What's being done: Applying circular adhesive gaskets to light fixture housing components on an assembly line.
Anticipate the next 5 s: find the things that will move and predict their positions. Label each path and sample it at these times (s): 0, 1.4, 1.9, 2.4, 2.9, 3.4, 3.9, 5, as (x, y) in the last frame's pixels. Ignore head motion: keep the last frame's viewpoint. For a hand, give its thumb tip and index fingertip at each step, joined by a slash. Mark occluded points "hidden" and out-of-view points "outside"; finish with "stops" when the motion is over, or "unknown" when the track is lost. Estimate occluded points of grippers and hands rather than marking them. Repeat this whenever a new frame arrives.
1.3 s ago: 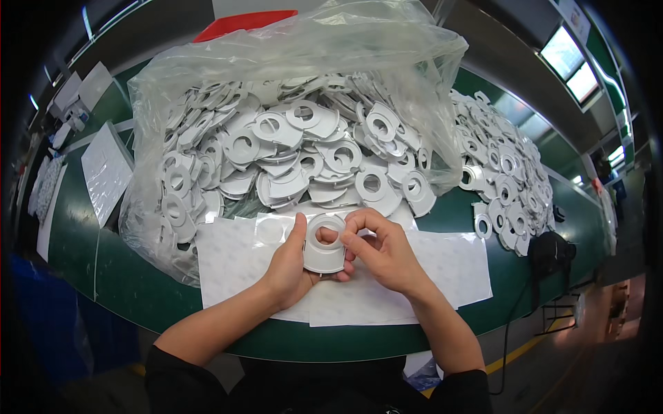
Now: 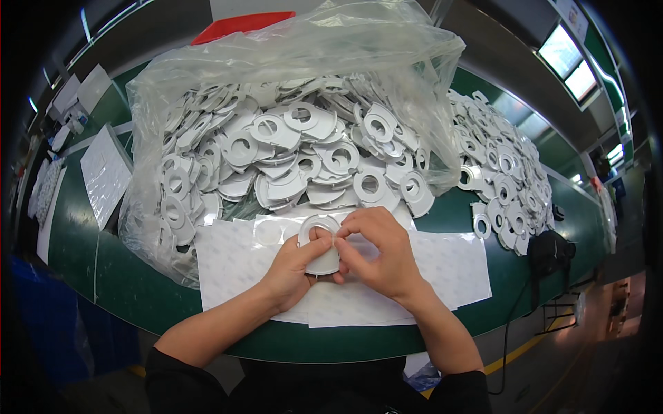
white plastic housing plate: (320, 246) (327, 261) hidden hidden hidden hidden hidden hidden
white plastic housing plate: (241, 151) (241, 151) (241, 151) (245, 155) (217, 163) (325, 235) (328, 234) (329, 239)
translucent adhesive ring gasket: (319, 231) (333, 249) hidden hidden hidden hidden hidden hidden
translucent adhesive ring gasket: hidden hidden hidden hidden hidden hidden (313, 331) (332, 227)
left hand: (329, 236)/(339, 246) (295, 207)/(344, 262) (256, 177)/(256, 158) (239, 173)/(237, 159) (218, 154)/(213, 165) (295, 202)/(332, 222) (301, 204)/(349, 217) (303, 209)/(345, 229)
right hand: (345, 241)/(351, 234) (343, 259)/(360, 248) (504, 180)/(494, 164) (334, 307)/(332, 293) (333, 316)/(331, 301) (332, 315)/(330, 304) (345, 323)/(345, 311) (351, 231)/(364, 225)

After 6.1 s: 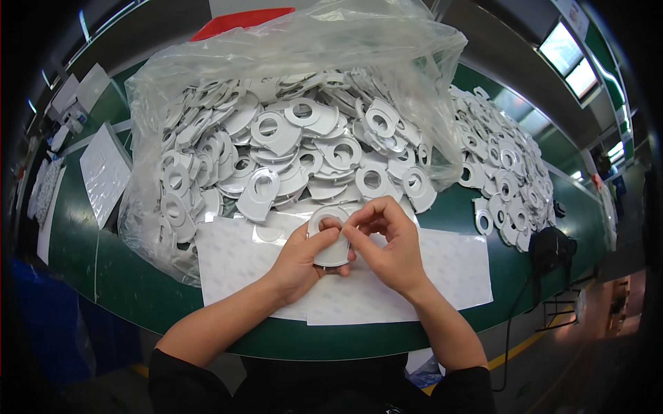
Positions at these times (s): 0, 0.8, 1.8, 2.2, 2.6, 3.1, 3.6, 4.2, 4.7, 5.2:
white plastic housing plate: (328, 237) (333, 245) (340, 254) (344, 255) hidden hidden hidden hidden hidden hidden
white plastic housing plate: (258, 195) (258, 195) (258, 195) (258, 195) (258, 195) (275, 197) (310, 239) (316, 244) (322, 249) (322, 246)
translucent adhesive ring gasket: (329, 223) (335, 232) (346, 242) (352, 243) hidden hidden hidden hidden hidden hidden
translucent adhesive ring gasket: hidden hidden hidden hidden hidden hidden hidden hidden (338, 224) (324, 233)
left hand: (334, 227)/(343, 228) (345, 242)/(350, 237) (306, 205)/(361, 244) (320, 212)/(360, 239) (264, 191)/(253, 158) (278, 210)/(285, 178) (312, 239)/(329, 215) (310, 241)/(321, 208) (301, 204)/(345, 227) (299, 206)/(340, 233)
right hand: (351, 231)/(360, 222) (355, 226)/(352, 217) (347, 252)/(373, 241) (370, 227)/(374, 231) (451, 181)/(450, 165) (329, 265)/(335, 244) (332, 271)/(337, 257) (321, 316)/(307, 307) (361, 223)/(372, 213) (346, 232)/(357, 228)

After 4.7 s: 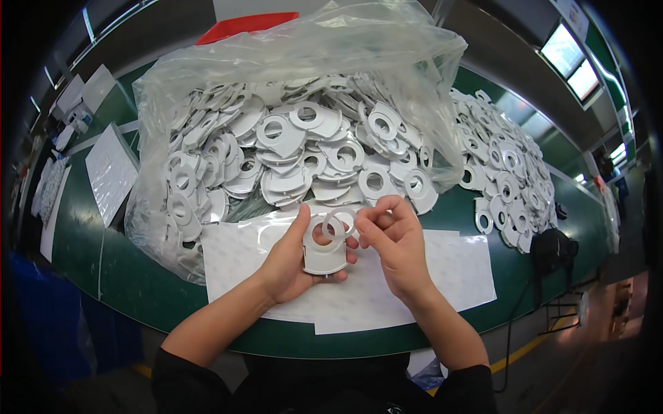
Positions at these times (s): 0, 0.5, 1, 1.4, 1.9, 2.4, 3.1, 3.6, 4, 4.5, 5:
white plastic housing plate: (324, 246) (325, 245) (326, 246) (325, 245) (326, 246) (325, 246) (333, 250) (338, 259) (334, 258) (340, 252) hidden
translucent adhesive ring gasket: (340, 224) (326, 233) (327, 233) (326, 233) (327, 233) (325, 231) (335, 240) (343, 248) (338, 247) (340, 242) hidden
left hand: (304, 204)/(347, 227) (302, 206)/(342, 233) (302, 207)/(347, 233) (301, 207)/(346, 232) (303, 204)/(347, 236) (331, 234)/(338, 237) (344, 246)/(349, 221) (306, 210)/(346, 215) (302, 203)/(346, 219) (304, 205)/(346, 220) (309, 215)/(337, 221)
right hand: (362, 223)/(373, 213) (348, 232)/(359, 228) (346, 236)/(363, 233) (346, 237)/(364, 233) (344, 235)/(363, 236) (354, 239)/(352, 226) (351, 234)/(346, 229) (337, 246)/(364, 242) (352, 255)/(362, 242) (363, 230)/(363, 231) (482, 173)/(480, 163)

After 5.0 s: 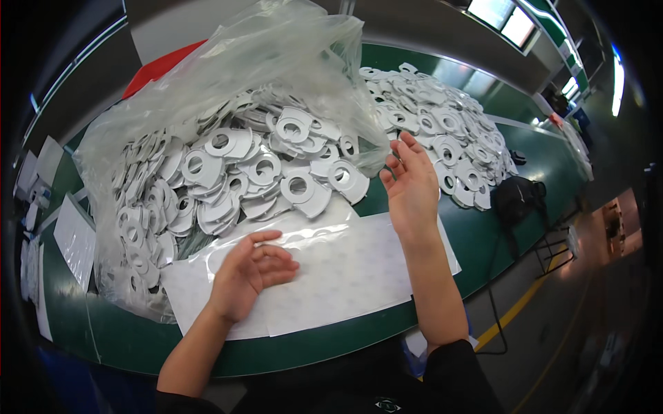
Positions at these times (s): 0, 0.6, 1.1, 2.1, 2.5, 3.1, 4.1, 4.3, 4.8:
white plastic housing plate: hidden hidden hidden hidden hidden (220, 220) (220, 240) (231, 242) (240, 234)
white gasket backing sheet: (363, 275) (364, 273) (389, 289) hidden hidden hidden hidden hidden hidden
white sheet of ring gaskets: (254, 298) (254, 298) (254, 298) (279, 291) (279, 294) (280, 287) (296, 275) (286, 283) (286, 283)
left hand: (243, 236)/(275, 234) (228, 223)/(239, 225) (228, 222)/(237, 226) (253, 341)/(247, 294) (224, 256)/(215, 218) (223, 220)/(214, 214) (179, 201)/(227, 217) (218, 219)/(235, 211) (240, 227)/(232, 231)
right hand: (406, 146)/(405, 136) (430, 235)/(441, 222) (461, 304)/(487, 293) (401, 369)/(391, 357) (349, 264)/(343, 251) (314, 219)/(313, 212) (333, 242)/(331, 232) (317, 273)/(311, 263) (315, 298)/(304, 281)

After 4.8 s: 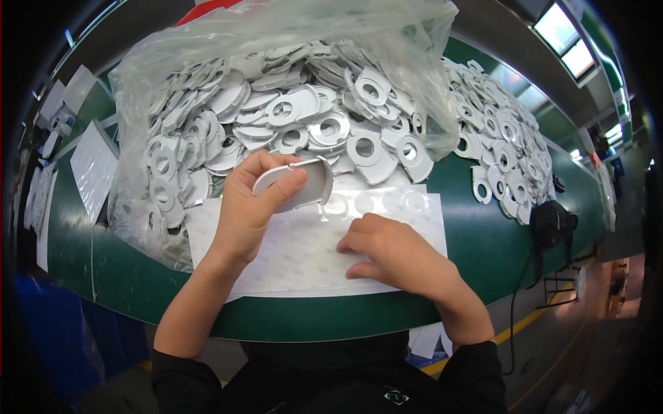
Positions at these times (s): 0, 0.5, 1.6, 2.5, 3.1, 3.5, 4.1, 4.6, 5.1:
white plastic housing plate: (295, 185) (320, 196) (331, 200) (317, 190) stops
left hand: (298, 177)/(286, 180) (296, 172)/(307, 202) (336, 202)/(330, 179) (295, 167)/(329, 174) (293, 166)/(332, 175) (291, 167)/(335, 176) stops
right hand: (354, 272)/(347, 251) (329, 322)/(331, 267) (336, 382)/(314, 366) (357, 270)/(354, 255) (356, 273)/(350, 253) (356, 272)/(353, 250) (355, 274)/(350, 258) stops

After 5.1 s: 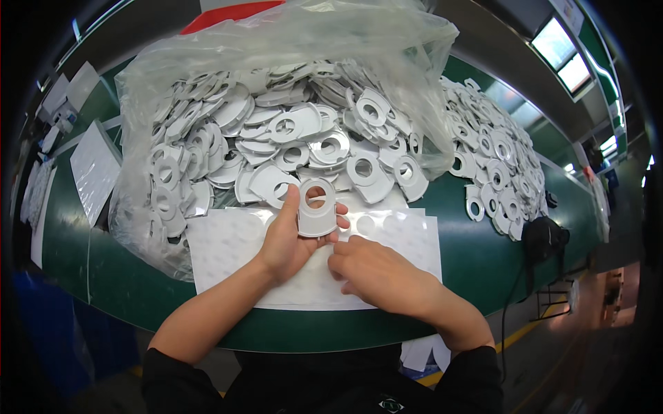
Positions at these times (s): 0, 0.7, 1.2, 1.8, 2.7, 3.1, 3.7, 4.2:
white plastic housing plate: (316, 207) (315, 206) (312, 206) (313, 206) (326, 218) (309, 207) (314, 210) (324, 219)
translucent adhesive ring gasket: hidden hidden hidden hidden (333, 206) (350, 206) (397, 179) (328, 208)
left hand: (288, 183)/(331, 193) (286, 183)/(328, 191) (280, 185)/(321, 190) (281, 184)/(323, 189) (301, 189)/(339, 203) (335, 218)/(324, 195) (335, 218)/(330, 203) (297, 189)/(345, 207)
right hand: (349, 286)/(345, 272) (353, 284)/(362, 266) (354, 284)/(359, 272) (358, 318)/(350, 311) (356, 209)/(368, 194) (369, 204)/(384, 190) (407, 185)/(426, 178) (349, 209)/(363, 194)

